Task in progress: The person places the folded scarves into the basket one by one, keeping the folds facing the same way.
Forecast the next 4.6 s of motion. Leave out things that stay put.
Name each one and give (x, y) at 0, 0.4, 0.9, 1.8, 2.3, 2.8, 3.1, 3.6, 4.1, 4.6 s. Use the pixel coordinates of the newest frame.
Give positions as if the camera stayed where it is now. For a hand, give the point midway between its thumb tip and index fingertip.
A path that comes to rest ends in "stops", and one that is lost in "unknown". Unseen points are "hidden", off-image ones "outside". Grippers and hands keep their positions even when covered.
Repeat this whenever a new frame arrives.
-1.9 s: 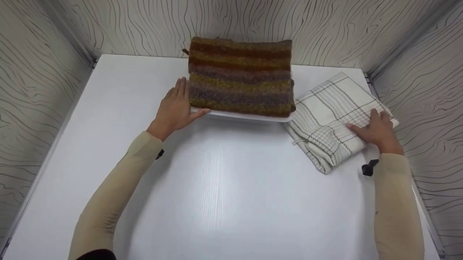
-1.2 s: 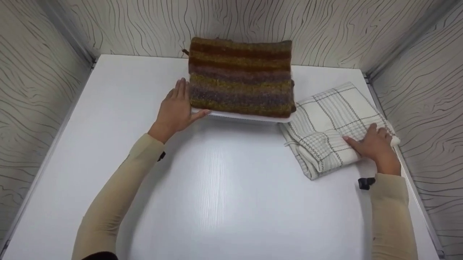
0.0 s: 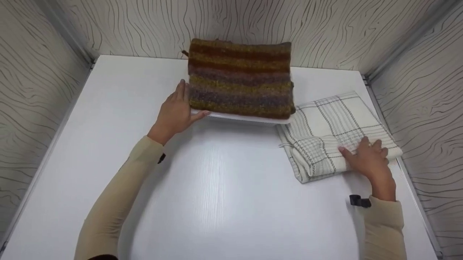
folded white plaid scarf: (335, 135) (335, 134) (336, 135) (339, 146) (338, 146) (337, 146) (338, 146) (332, 144) (328, 145) (327, 146)
right hand: (357, 147) (306, 152) (302, 159) (326, 170) (360, 120) (353, 128) (350, 128) (334, 123) (321, 123) (311, 110)

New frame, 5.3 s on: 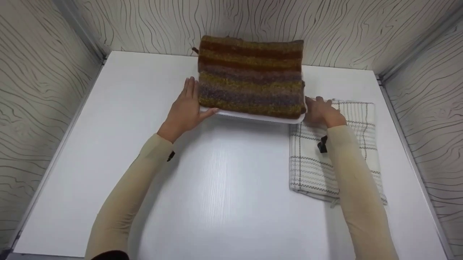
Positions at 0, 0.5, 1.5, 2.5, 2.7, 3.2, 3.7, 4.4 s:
folded white plaid scarf: (336, 148) (338, 153) (341, 171) (343, 173) (343, 174) (343, 180) (337, 186) (333, 188)
right hand: (306, 112) (302, 120) (296, 140) (356, 117) (350, 122) (336, 128) (320, 132) (326, 132)

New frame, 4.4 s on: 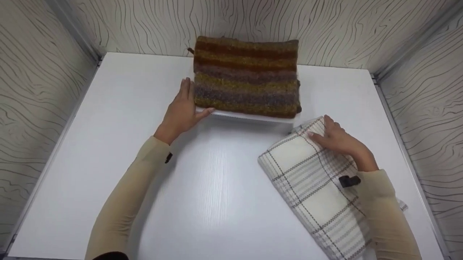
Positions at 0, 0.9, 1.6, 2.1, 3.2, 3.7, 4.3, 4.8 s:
folded white plaid scarf: (330, 187) (329, 187) (330, 181) (332, 173) (333, 171) (339, 167) (344, 163) (344, 163)
right hand: (322, 131) (359, 182) (354, 169) (354, 157) (362, 183) (372, 174) (373, 163) (352, 133)

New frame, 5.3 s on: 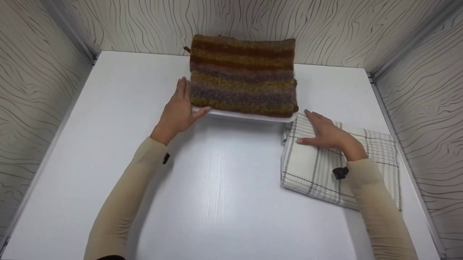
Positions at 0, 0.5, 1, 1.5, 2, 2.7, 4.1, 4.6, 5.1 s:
folded white plaid scarf: (341, 161) (341, 168) (342, 173) (343, 176) (342, 176) (342, 176) (306, 177) (290, 176) (275, 176)
right hand: (307, 131) (304, 138) (301, 149) (302, 151) (349, 148) (384, 165) (345, 165) (331, 165) (317, 166)

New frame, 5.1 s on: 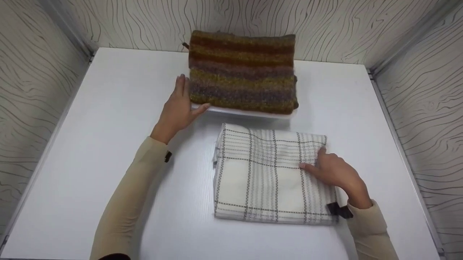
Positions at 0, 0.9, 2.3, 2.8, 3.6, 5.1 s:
folded white plaid scarf: (275, 173) (249, 171) (245, 170) stops
left hand: (204, 97) (204, 97) (191, 116) (198, 142) (198, 156) (200, 165)
right hand: (317, 163) (294, 159) (306, 160) (308, 158) (299, 165) (298, 165)

